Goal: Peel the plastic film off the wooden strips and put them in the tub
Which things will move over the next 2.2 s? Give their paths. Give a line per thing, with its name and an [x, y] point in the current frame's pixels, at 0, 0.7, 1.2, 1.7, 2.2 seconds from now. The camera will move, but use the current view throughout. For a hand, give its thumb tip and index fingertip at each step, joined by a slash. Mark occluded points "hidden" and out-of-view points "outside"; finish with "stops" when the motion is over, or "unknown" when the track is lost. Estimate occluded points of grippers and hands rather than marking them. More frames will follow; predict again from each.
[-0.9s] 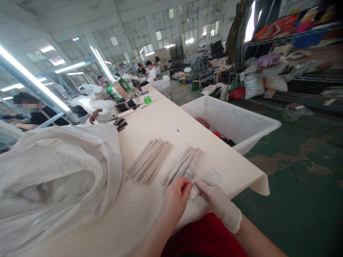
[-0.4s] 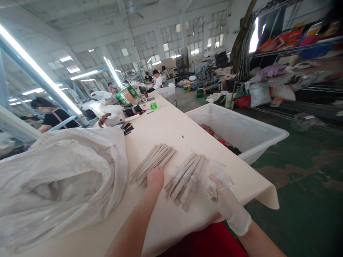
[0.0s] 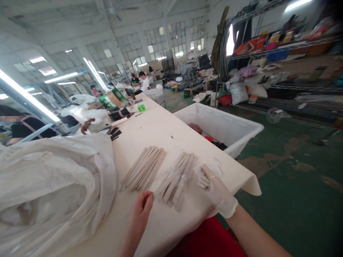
bunch of translucent plastic film sleeves: [210, 175] [195, 184] [207, 179] [200, 203] [204, 187]
flat wooden strip: hidden [179, 185] [182, 196] [193, 186] hidden
left hand: [151, 194]/[152, 196] [166, 208]/[166, 205] [172, 211]/[172, 220] [180, 207]/[179, 217] [168, 179]/[167, 177]
right hand: [202, 166]/[206, 177] [182, 184]/[182, 192] [190, 180]/[187, 182] [192, 180]/[190, 187] [198, 175]/[195, 171]

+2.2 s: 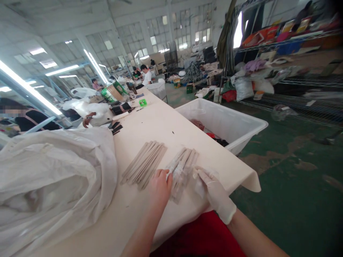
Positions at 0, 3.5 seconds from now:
bunch of translucent plastic film sleeves: [204, 183] [195, 192]
left hand: [168, 174]/[167, 172] [175, 202]/[175, 201]
right hand: [198, 171]/[195, 167] [193, 178]/[181, 184]

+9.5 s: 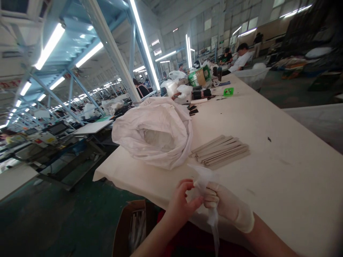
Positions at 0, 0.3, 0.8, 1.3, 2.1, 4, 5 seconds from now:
bunch of translucent plastic film sleeves: [206, 189] [204, 197] [210, 204] [214, 209] [225, 217] outside outside
left hand: [200, 198]/[194, 187] [189, 177]/[184, 186] [201, 187]/[201, 178] [216, 214]/[221, 212] [217, 203]/[220, 209] [329, 201]/[325, 212] outside

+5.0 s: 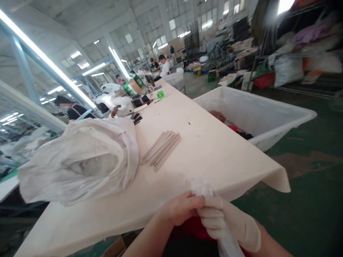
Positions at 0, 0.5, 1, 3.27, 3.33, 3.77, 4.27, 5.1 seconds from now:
bunch of translucent plastic film sleeves: [206, 200] [175, 204] [193, 191] [189, 182] [190, 181] [194, 172] [196, 173] [198, 173]
flat wooden strip: hidden hidden hidden hidden hidden hidden [171, 156] [174, 178]
left hand: [200, 199]/[214, 202] [179, 183]/[186, 193] [168, 182]/[171, 185] [182, 172]/[180, 174] [185, 174]/[182, 175] [174, 158]/[176, 160] [166, 164]/[168, 165] [163, 189]/[162, 191]
right hand: [198, 201]/[213, 214] [168, 218]/[170, 227] [190, 158]/[189, 160] unknown

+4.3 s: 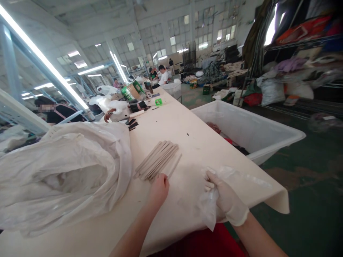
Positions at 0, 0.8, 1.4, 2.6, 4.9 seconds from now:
bunch of translucent plastic film sleeves: [202, 196] [205, 197] [199, 207] [202, 215] [206, 190]
flat wooden strip: [171, 171] [169, 202] [174, 199] [193, 181] [179, 177]
left hand: [166, 181]/[168, 182] [163, 216]/[162, 219] [170, 212]/[172, 211] [183, 193]/[184, 200] [163, 218]/[165, 215]

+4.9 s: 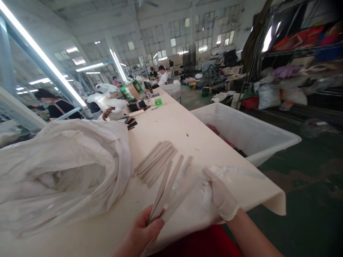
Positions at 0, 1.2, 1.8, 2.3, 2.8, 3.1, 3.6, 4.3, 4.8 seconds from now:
bunch of translucent plastic film sleeves: [206, 191] [197, 216] [205, 207] [199, 208] [212, 193] [214, 189] [205, 198] [205, 205] [210, 204]
flat wooden strip: [180, 200] [193, 184] [190, 175] stops
flat wooden strip: [169, 186] [185, 177] [201, 177] [197, 172] [181, 178] [191, 204] [188, 196] [194, 188] [191, 180]
flat wooden strip: [161, 190] [182, 179] [200, 175] [195, 171] [176, 181] [182, 201] [182, 192] [188, 196] [187, 176]
left hand: [164, 219]/[165, 216] [180, 200]/[177, 206] [197, 196]/[195, 198] [192, 195]/[190, 199] [178, 199]/[180, 206] [178, 227]/[182, 239] [178, 215]/[181, 227] [186, 210]/[180, 220] [184, 184]/[183, 192]
right hand: [203, 169]/[198, 172] [191, 182]/[188, 189] [196, 182]/[191, 183] [200, 186]/[196, 195] [204, 177]/[208, 187] [206, 168]/[204, 171] [196, 181]/[192, 180] [198, 181]/[191, 184] [205, 181]/[199, 177]

